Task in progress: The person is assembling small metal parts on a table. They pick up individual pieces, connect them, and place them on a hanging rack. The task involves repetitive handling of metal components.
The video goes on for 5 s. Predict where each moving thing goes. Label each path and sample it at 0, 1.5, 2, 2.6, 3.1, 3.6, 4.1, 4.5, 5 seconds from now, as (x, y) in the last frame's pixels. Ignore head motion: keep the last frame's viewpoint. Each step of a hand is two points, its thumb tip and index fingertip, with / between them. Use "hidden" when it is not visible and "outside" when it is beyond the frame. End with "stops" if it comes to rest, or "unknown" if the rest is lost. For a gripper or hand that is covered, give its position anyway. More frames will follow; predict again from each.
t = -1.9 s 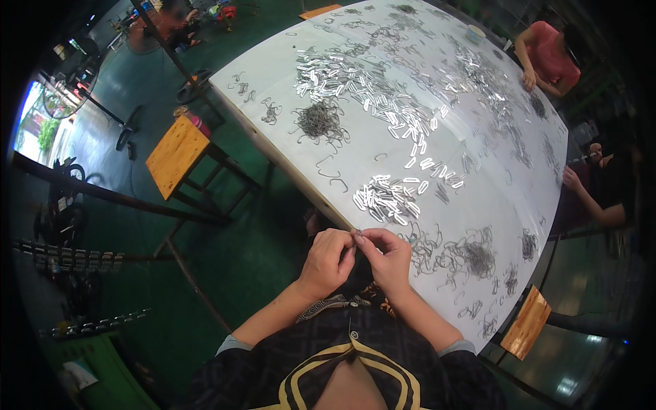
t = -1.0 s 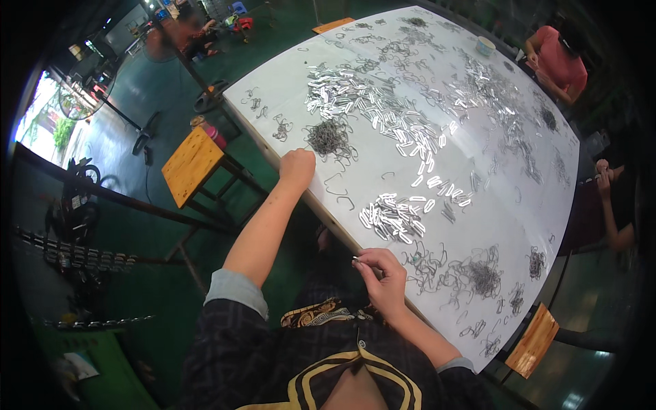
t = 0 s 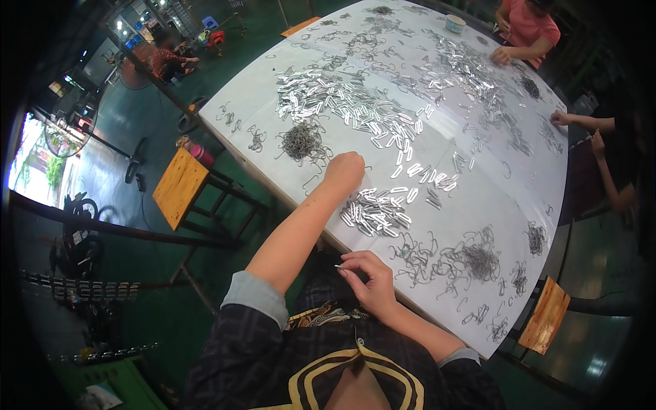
chain of linked metal parts: (338, 268) (336, 271) (347, 267) (343, 264) (339, 267) (331, 268) (336, 268) (353, 263) (347, 260)
flat oblong metal piece: hidden hidden hidden hidden hidden (424, 205) (412, 195) (362, 241) (346, 258)
left hand: (354, 170)/(355, 170) (310, 170)/(311, 168) (318, 167)/(316, 166) (327, 264)/(325, 262) (332, 266)/(332, 263) (328, 269)/(329, 266) (333, 270)/(335, 264) (350, 267)/(347, 261) (344, 273)/(342, 265)
right hand: (343, 271)/(344, 267) (340, 275)/(342, 271) (350, 273)/(351, 268) (350, 267)/(349, 262) (345, 271)/(346, 266) (418, 208)/(424, 202) (409, 198)/(414, 187) (365, 242)/(366, 229) (349, 262)/(350, 253)

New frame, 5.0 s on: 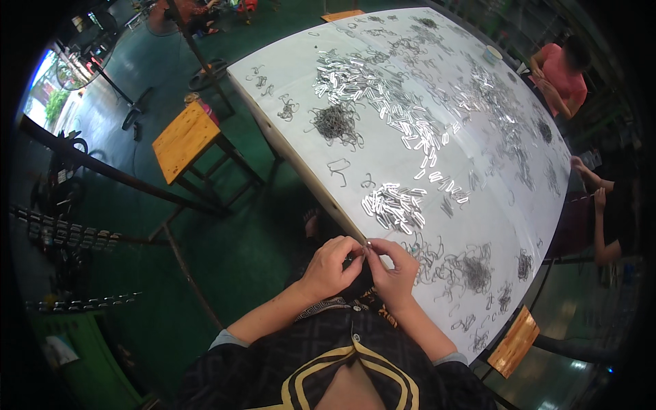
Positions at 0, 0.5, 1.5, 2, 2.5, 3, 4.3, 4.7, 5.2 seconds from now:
chain of linked metal parts: (365, 247) (356, 254) (353, 255) (348, 260) (353, 263) (362, 260) hidden hidden hidden
left hand: (358, 260)/(358, 251) (342, 133)/(339, 113) (332, 145)/(344, 139) (346, 150)/(346, 151) (350, 145)/(351, 145) (354, 262)/(352, 259) (349, 254)/(351, 252) (340, 236)/(343, 234) (350, 203)/(351, 201)
right hand: (369, 249)/(371, 240) (357, 258)/(358, 251) (355, 262)/(356, 254) (353, 266)/(354, 259) (355, 270)/(357, 262) (361, 266)/(374, 245) (440, 237)/(448, 222) (426, 228)/(431, 211) (429, 208)/(431, 190)

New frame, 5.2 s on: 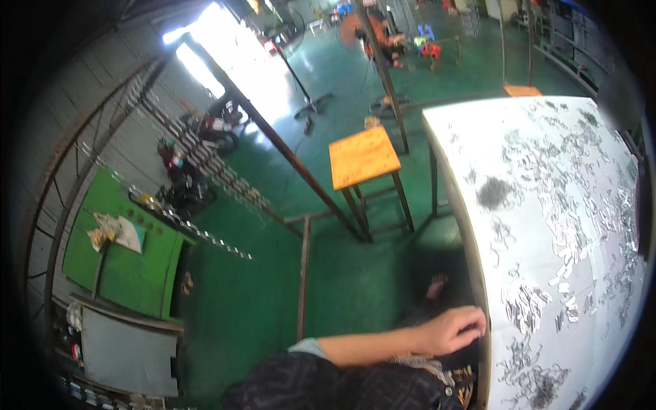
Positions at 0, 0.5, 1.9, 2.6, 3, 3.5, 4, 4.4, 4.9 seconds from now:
flat oblong metal piece: hidden hidden hidden (566, 283) (571, 283) (517, 290) (503, 296) hidden hidden
left hand: (479, 324)/(481, 323) (503, 313)/(503, 313) (488, 301)/(495, 298) (481, 297)/(487, 294) (483, 298)/(489, 295) (495, 305)/(500, 301) (490, 307)/(492, 301) (504, 221)/(503, 219) (508, 197)/(506, 197)
right hand: (520, 345)/(529, 334) (534, 339)/(542, 327) unknown

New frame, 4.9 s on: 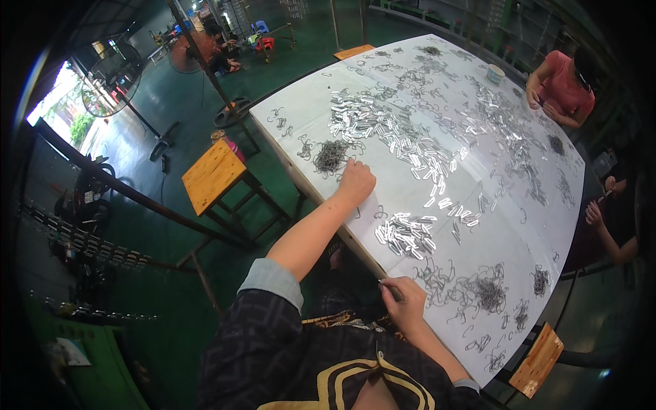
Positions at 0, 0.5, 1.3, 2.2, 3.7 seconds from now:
thin wire hook: hidden (359, 179) (386, 271) (382, 280) hidden
left hand: (364, 183)/(363, 183) (360, 177)/(356, 176) (379, 271)/(381, 269) (378, 282)/(380, 279) (384, 292)/(383, 288)
right hand: (383, 287)/(385, 284) (384, 290)/(387, 286) (388, 285)/(391, 280) (389, 288)/(392, 284) (399, 285)/(399, 282)

